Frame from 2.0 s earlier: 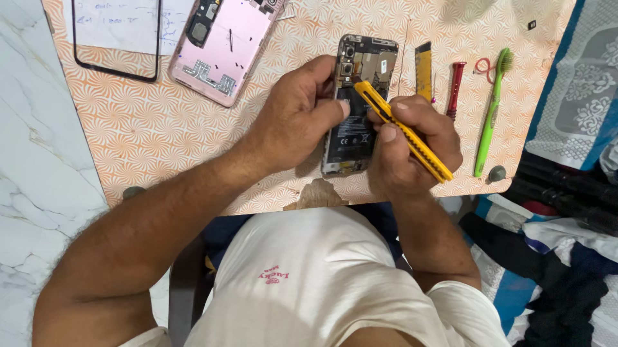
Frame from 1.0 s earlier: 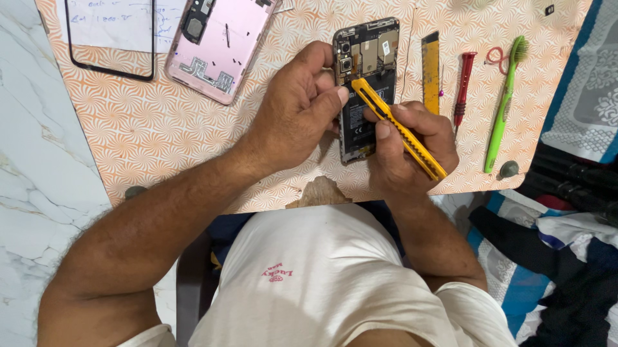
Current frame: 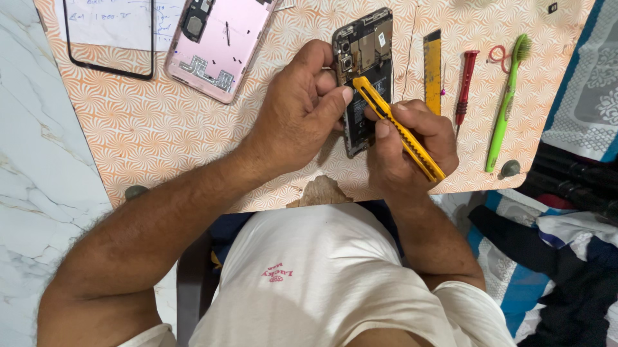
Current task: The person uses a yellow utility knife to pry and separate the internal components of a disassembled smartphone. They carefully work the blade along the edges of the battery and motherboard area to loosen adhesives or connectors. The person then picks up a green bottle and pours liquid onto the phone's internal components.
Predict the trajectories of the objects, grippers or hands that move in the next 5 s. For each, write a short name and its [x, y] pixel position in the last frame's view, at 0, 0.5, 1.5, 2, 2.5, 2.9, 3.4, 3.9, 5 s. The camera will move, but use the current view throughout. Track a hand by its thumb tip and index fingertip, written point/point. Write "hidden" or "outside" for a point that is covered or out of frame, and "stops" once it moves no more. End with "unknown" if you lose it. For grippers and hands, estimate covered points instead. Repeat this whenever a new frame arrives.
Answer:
opened smartphone with exposed battery: [365, 83] [367, 83] [367, 88] [369, 94] [369, 95] [368, 94] [368, 97] [366, 96] [362, 95]
yellow utility knife: [398, 129] [397, 131] [413, 113] [415, 103] [414, 98] [415, 99] [415, 106] [413, 105] [418, 103]
left hand: [347, 89]/[342, 78] [348, 90]/[345, 77] [350, 93]/[345, 79] [346, 95]/[347, 80] [345, 96]/[347, 79] [344, 96]/[348, 76] [347, 96]/[346, 82] [345, 95]/[347, 77] [353, 105]/[350, 73]
right hand: [388, 119]/[402, 110] [387, 121]/[401, 111] [406, 107]/[413, 99] [411, 100]/[415, 91] [413, 93]/[414, 87] [414, 95]/[414, 89] [409, 104]/[417, 95] [407, 104]/[415, 95] [419, 100]/[420, 95]

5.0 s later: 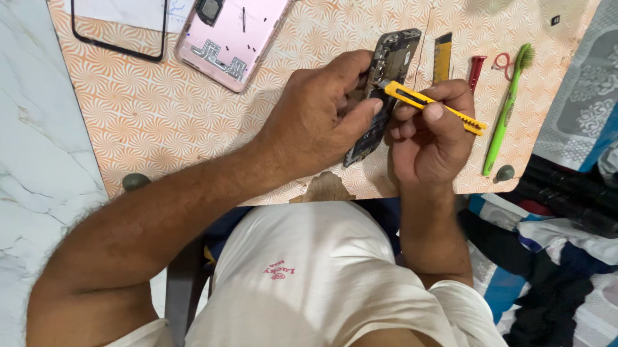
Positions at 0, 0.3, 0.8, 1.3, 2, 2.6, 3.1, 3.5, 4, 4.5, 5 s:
opened smartphone with exposed battery: [383, 96] [378, 96] [382, 97] [382, 99] [383, 99] [382, 102] [384, 109] [383, 111] [395, 113] [391, 113] [390, 107]
yellow utility knife: [434, 108] [430, 104] [430, 106] [428, 108] [429, 108] [455, 111] [455, 106] [457, 108] [450, 102] [446, 103] [458, 112]
left hand: [373, 106]/[373, 73] [373, 104]/[371, 71] [370, 102]/[374, 61] [370, 101]/[375, 65] [374, 89]/[371, 70] [365, 89]/[370, 80] [363, 93]/[388, 74] [355, 105]/[389, 71] [391, 129]/[403, 71] [388, 129]/[399, 73] [367, 105]/[393, 69]
right hand: [436, 105]/[436, 100] [432, 101]/[433, 95] [428, 104]/[433, 98] [427, 107]/[434, 97] [425, 109]/[431, 102] [458, 110]/[457, 103] [422, 111]/[454, 89] [419, 114]/[456, 87] [417, 101]/[445, 74] [414, 100]/[439, 76] [421, 106]/[457, 80]

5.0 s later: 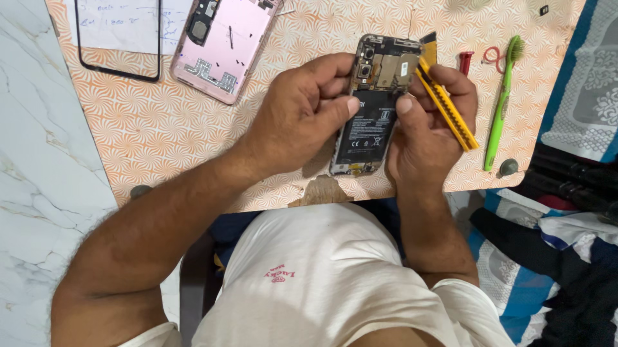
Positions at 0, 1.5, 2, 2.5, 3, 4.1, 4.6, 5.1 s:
opened smartphone with exposed battery: [375, 105] [377, 108] [373, 111] [373, 114] [371, 113] [371, 113] [371, 117] [394, 136]
yellow utility knife: [445, 104] [450, 118] [449, 121] [450, 120] [449, 117] [448, 118] [445, 109] [460, 132]
left hand: [349, 105]/[371, 68] [347, 105]/[373, 68] [352, 116]/[372, 75] [350, 117]/[369, 77] [349, 115]/[369, 79] [352, 117]/[369, 81] [352, 122]/[371, 87] [360, 144]/[386, 117]
right hand: [407, 102]/[441, 73] [403, 112]/[441, 89] [409, 110]/[438, 90] [417, 109]/[437, 93] [414, 110]/[433, 93] [414, 108]/[439, 86] [419, 109]/[444, 86] [434, 138]/[467, 116]

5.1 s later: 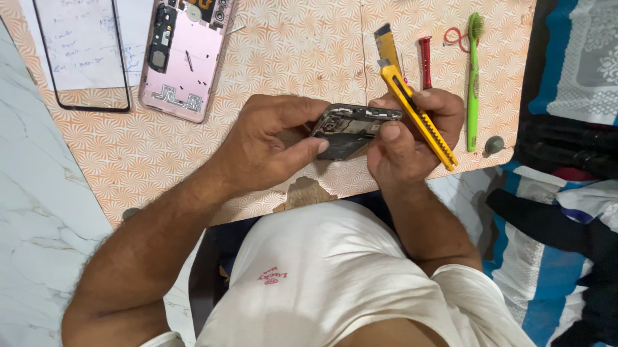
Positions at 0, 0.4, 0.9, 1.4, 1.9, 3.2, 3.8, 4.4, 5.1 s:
opened smartphone with exposed battery: [351, 131] [353, 132] [324, 108] [331, 118] [335, 119] stops
yellow utility knife: [418, 117] [420, 117] [427, 95] [414, 92] [416, 91] [411, 88] [407, 88] [400, 85] [398, 86]
left hand: [320, 144]/[337, 114] [322, 145]/[338, 113] [308, 116]/[317, 88] [310, 125]/[325, 91] stops
right hand: [391, 127]/[424, 99] [397, 129]/[423, 99] [439, 102]/[428, 76] [383, 103]/[408, 82] [388, 102]/[409, 80] [378, 114]/[405, 79] [373, 110]/[401, 78] [362, 107]/[392, 76] [360, 112]/[391, 71]

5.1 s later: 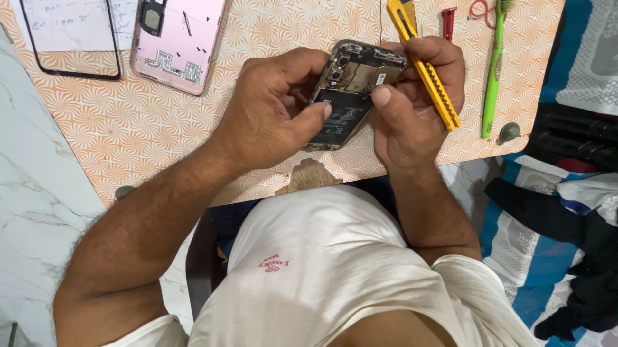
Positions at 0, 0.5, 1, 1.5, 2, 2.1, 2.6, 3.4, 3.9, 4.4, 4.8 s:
opened smartphone with exposed battery: [351, 95] [350, 96] [350, 100] [351, 102] [351, 103] [351, 102] [329, 93] [323, 100] [322, 96] [325, 83] [324, 84]
yellow utility knife: [424, 66] [417, 66] [428, 71] [430, 72] [430, 73] [430, 72] [448, 123] [417, 171] [418, 146] [428, 115] [420, 114]
left hand: [327, 105]/[342, 73] [326, 106]/[341, 73] [324, 107]/[338, 72] [324, 107]/[341, 70] [325, 107]/[341, 70] [325, 106]/[341, 68] [303, 94]/[320, 49] [306, 74]/[303, 95] [310, 81]/[306, 81] [325, 80]/[313, 38] [326, 81]/[313, 45]
right hand: [380, 92]/[417, 48] [374, 97]/[410, 55] [392, 103]/[422, 59] [394, 105]/[422, 59] [394, 103]/[422, 60] [396, 102]/[424, 60] [452, 140]/[463, 95] [416, 173]/[395, 155] [417, 141]/[413, 122] [419, 109]/[430, 96] [411, 105]/[420, 94]

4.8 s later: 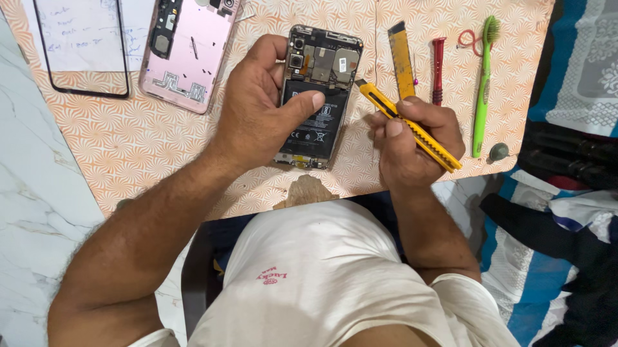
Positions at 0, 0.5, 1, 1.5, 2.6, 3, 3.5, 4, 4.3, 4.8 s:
opened smartphone with exposed battery: [319, 96] [320, 97] [320, 97] [319, 97] [319, 98] [318, 96] [319, 97] [318, 105] [317, 114] [317, 118]
yellow utility knife: [409, 126] [409, 126] [413, 116] [414, 111] [413, 111] [410, 113] [405, 104] [407, 106] [411, 103] [427, 108]
left hand: [320, 93]/[309, 61] [321, 94]/[310, 59] [320, 94]/[309, 60] [320, 93]/[309, 58] [319, 94]/[309, 59] [319, 95]/[307, 60] [319, 95]/[308, 60] [320, 96]/[312, 68] [318, 96]/[313, 94] [308, 98]/[306, 97]
right hand: [401, 118]/[409, 108] [399, 117]/[410, 107] [408, 111]/[409, 96] [409, 107]/[409, 94] [409, 109]/[409, 95] [404, 113]/[406, 98] [405, 99]/[400, 87] [408, 108]/[403, 99] [415, 104]/[407, 98] [421, 105]/[414, 97]

